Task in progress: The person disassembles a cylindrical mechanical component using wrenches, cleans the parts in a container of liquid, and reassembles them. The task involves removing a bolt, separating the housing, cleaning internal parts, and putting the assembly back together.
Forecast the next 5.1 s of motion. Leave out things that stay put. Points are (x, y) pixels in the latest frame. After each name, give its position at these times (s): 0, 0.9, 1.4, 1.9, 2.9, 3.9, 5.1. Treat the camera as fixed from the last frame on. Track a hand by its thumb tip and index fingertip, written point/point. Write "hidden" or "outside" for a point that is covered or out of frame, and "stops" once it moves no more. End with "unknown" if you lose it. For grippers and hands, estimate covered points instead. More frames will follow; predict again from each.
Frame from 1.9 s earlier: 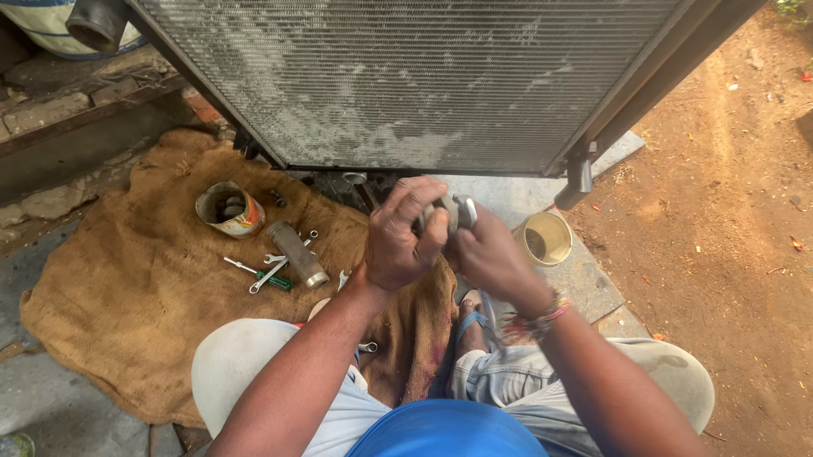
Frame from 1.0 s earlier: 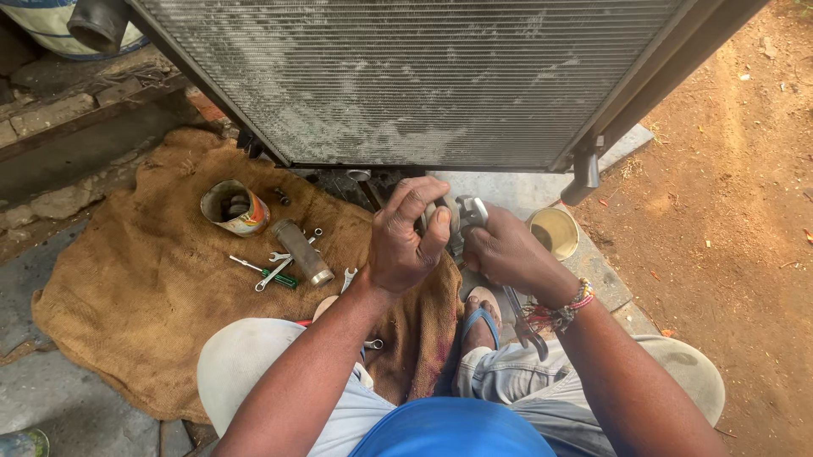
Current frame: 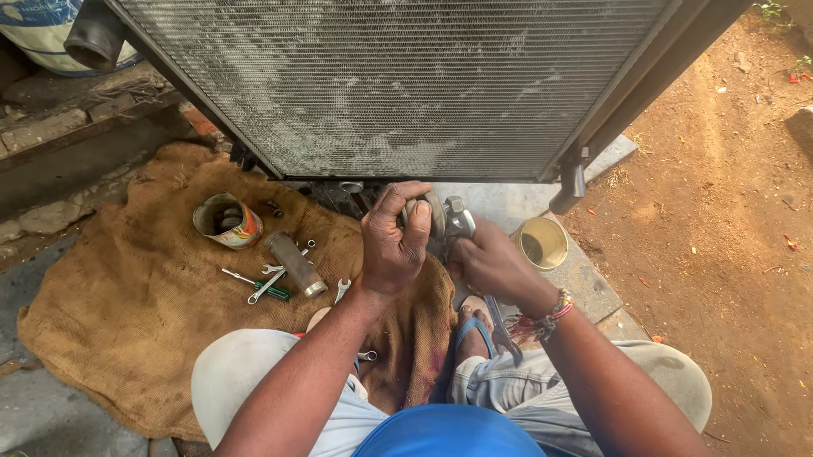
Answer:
large open-ended steel wrench: (490, 289) (484, 284) (459, 261) (493, 289) (481, 281) (467, 271) (491, 296)
left hand: (423, 203)/(427, 187) (421, 196)/(433, 193) (413, 195)/(431, 198) (436, 218)/(434, 196) (431, 212)/(433, 196) (427, 201)/(438, 203) (423, 206)/(432, 200)
right hand: (456, 243)/(447, 247) (462, 236)/(448, 230) (449, 219)/(445, 198) (460, 236)/(451, 238) (455, 242)/(446, 243) (453, 231)/(444, 222) (463, 247)/(446, 243)

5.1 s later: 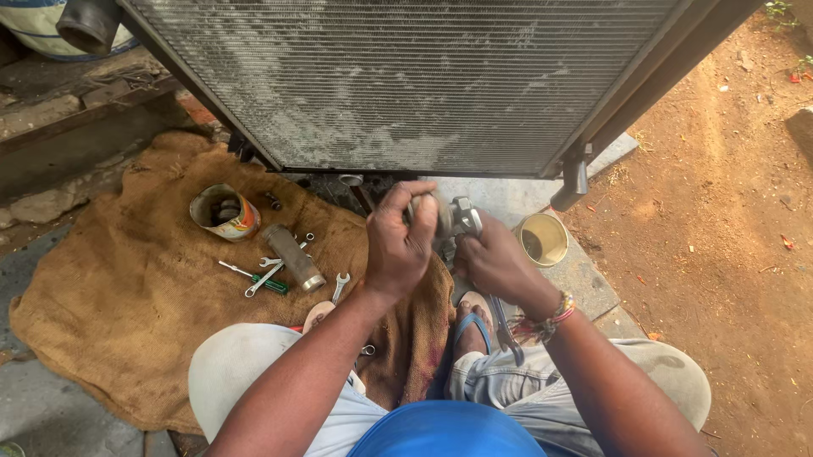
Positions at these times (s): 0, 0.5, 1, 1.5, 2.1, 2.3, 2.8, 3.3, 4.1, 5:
large open-ended steel wrench: (493, 289) (507, 297) (515, 306) (473, 258) (509, 300) (473, 276) (505, 293) (472, 276) (480, 288) (495, 293)
bolt with round rubber mount: (429, 215) (441, 226) (450, 230) (431, 221) (444, 230) (432, 220) (442, 225) stops
round rubber bushing with washer: (443, 216) (454, 225) (462, 231) (441, 220) (459, 228) (441, 221) (456, 226) (445, 227) (451, 229) (456, 224)
steel hex nut: (461, 211) (468, 216) (474, 223) (465, 213) (475, 224) (464, 218) (473, 219) (467, 225) (469, 228) (472, 222)
left hand: (427, 197)/(436, 192) (452, 227)/(450, 199) (459, 239)/(457, 213) (419, 196)/(436, 204) (451, 228)/(452, 206) (421, 194)/(438, 196) (447, 218)/(448, 198) (427, 198)/(442, 200) (436, 211)/(446, 202) (447, 218)/(448, 200)
right hand: (466, 239)/(449, 235) (464, 247)/(459, 257) (475, 257)/(468, 262) (459, 228)/(455, 200) (468, 242)/(456, 241) (461, 228)/(455, 202) (470, 242)/(462, 245) (464, 229)/(460, 205) (460, 243)/(453, 237) (463, 245)/(456, 251)

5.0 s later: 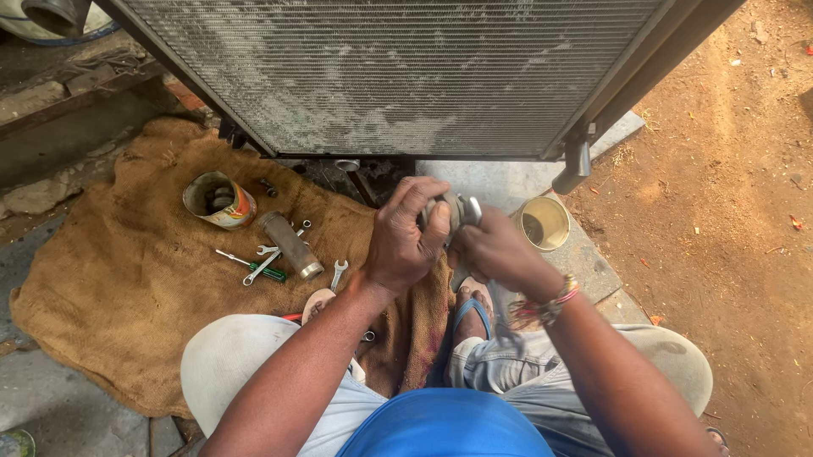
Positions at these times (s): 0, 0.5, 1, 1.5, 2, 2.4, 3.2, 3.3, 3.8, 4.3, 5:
large open-ended steel wrench: (493, 282) (490, 284) (466, 265) (498, 280) (463, 259) (496, 284) (484, 280) (494, 283) (467, 256) (436, 286) (410, 290)
large open-ended steel wrench: hidden (411, 282) (420, 286) (421, 285) (422, 284) (421, 283) (419, 280) (422, 282) (434, 290) (405, 280) (405, 285)
round rubber bushing with washer: (451, 212) (436, 207) (440, 213) (445, 212) (436, 213) (442, 211) (441, 210) (446, 211) (433, 214) (429, 211) (435, 218)
steel hex nut: (467, 209) (463, 207) (463, 210) (468, 208) (459, 211) (465, 210) (466, 209) (469, 211) (457, 208) (450, 208) (460, 219)
left hand: (441, 206)/(442, 186) (420, 187)/(429, 186) (427, 189)/(438, 190) (429, 195)/(434, 184) (421, 190)/(435, 192) (426, 194)/(433, 185) (426, 187)/(437, 188) (432, 193)/(438, 185) (411, 191)/(426, 197) (410, 186)/(422, 188) (423, 194)/(433, 199)
right hand: (459, 233)/(452, 239) (462, 235)/(454, 235) (454, 217)/(450, 204) (467, 230)/(460, 235) (452, 221)/(452, 202) (467, 235)/(460, 234) (462, 227)/(452, 229) (466, 235)/(460, 237) (452, 215)/(449, 186) (421, 255)/(423, 241) (474, 212)/(460, 206)

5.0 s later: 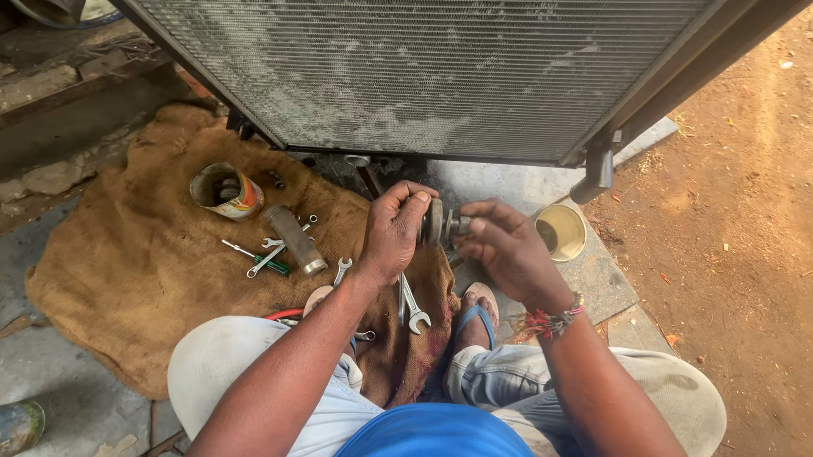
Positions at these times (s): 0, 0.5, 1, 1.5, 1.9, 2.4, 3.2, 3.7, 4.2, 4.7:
large open-ended steel wrench: (400, 294) (402, 284) (408, 283) (400, 292) (407, 283) (422, 295) (393, 290) (392, 297) stops
bolt with round rubber mount: (429, 223) (430, 220) (418, 216) (431, 225) (430, 225) (429, 225) (398, 237) (392, 206) (416, 204) (462, 203)
round rubber bushing with washer: (437, 223) (436, 220) (424, 215) (442, 223) (481, 226) (483, 230) (460, 243) (458, 240) (475, 248) (503, 268)
steel hex nut: (464, 226) (466, 222) (442, 242) hidden hidden hidden (449, 235) (448, 233) hidden hidden
left hand: (426, 198)/(436, 202) (424, 197)/(436, 200) (408, 190)/(422, 196) (430, 204)/(429, 201) (423, 201)/(425, 206) (411, 194)/(417, 203) (400, 208)/(389, 225) (375, 178)/(387, 195) (413, 180)/(406, 188) (474, 174)/(463, 184)
right hand: (478, 219)/(464, 212) (471, 225)/(464, 216) (455, 228)/(451, 219) (432, 247)/(435, 197) (463, 251)/(469, 209) (498, 212)/(476, 216) (471, 219)/(458, 229) (476, 219)/(455, 226) (488, 233)/(479, 235) (518, 246)/(514, 250)

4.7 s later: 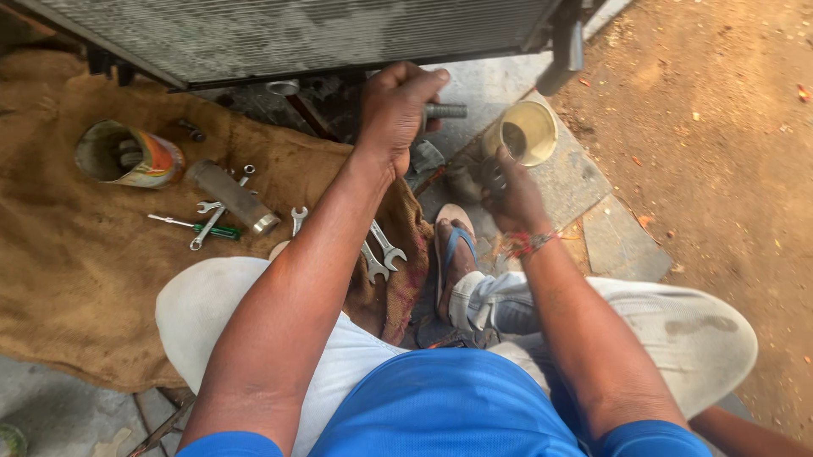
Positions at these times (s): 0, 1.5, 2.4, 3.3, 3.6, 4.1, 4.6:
bolt with round rubber mount: (434, 113) hidden hidden (396, 199) (389, 174) (369, 119) (373, 124)
round rubber bushing with washer: (489, 178) (671, 115) hidden (441, 206) stops
cream plastic container: (523, 135) (523, 135) (523, 135) (532, 112) (526, 109) (457, 106) (440, 115)
brown burlap sack: (159, 222) (221, 206) (196, 224) stops
left hand: (443, 72)/(431, 88) (476, 207)/(481, 193) (399, 248)/(390, 223) (391, 181)/(389, 186) (375, 155)/(379, 164) (345, 82)/(351, 94) (351, 93)/(358, 100)
right hand: (503, 150)/(498, 155) (662, 109)/(658, 94) (453, 207)/(458, 205) (501, 130)/(505, 130) (489, 139)/(491, 138) (442, 141)/(437, 145) (433, 151)/(432, 145)

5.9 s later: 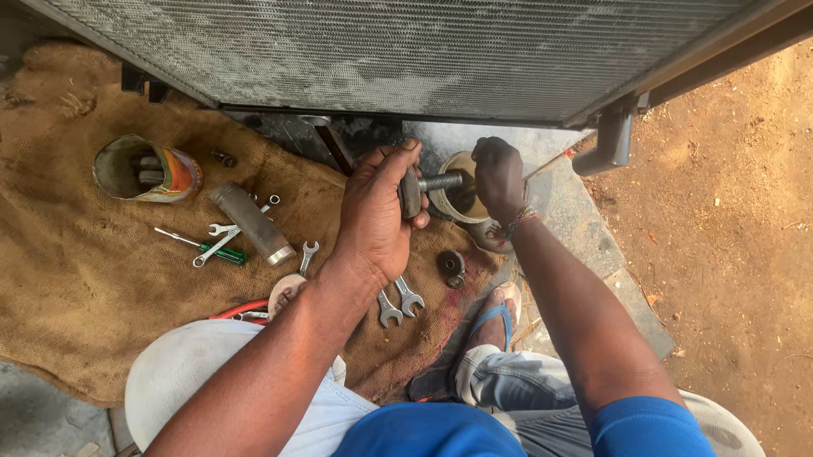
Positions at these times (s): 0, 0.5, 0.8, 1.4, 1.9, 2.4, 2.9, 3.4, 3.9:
bolt with round rubber mount: (419, 189) (435, 179) (448, 194) (452, 205) (469, 238) (444, 183) (430, 180) (466, 228) (477, 244)
wet grey rag: (467, 193) (458, 191) (459, 198) (469, 212) (512, 239) (463, 219) (481, 229) (486, 221) (499, 248)
left hand: (407, 146)/(406, 162) (423, 141)/(438, 152) (435, 156)/(449, 161) (458, 144)/(498, 167) (475, 167)/(503, 180) (427, 151)/(430, 150) (408, 143)/(416, 161) (469, 178)/(466, 185) (491, 200)/(484, 205)
right hand: (485, 146)/(480, 157) (488, 212)/(468, 171) (473, 154)/(462, 140) (486, 214)/(481, 187) (526, 191)/(512, 167) (458, 216)/(456, 197) (504, 236)/(496, 210) (496, 226)/(498, 220) (484, 247)/(480, 219)

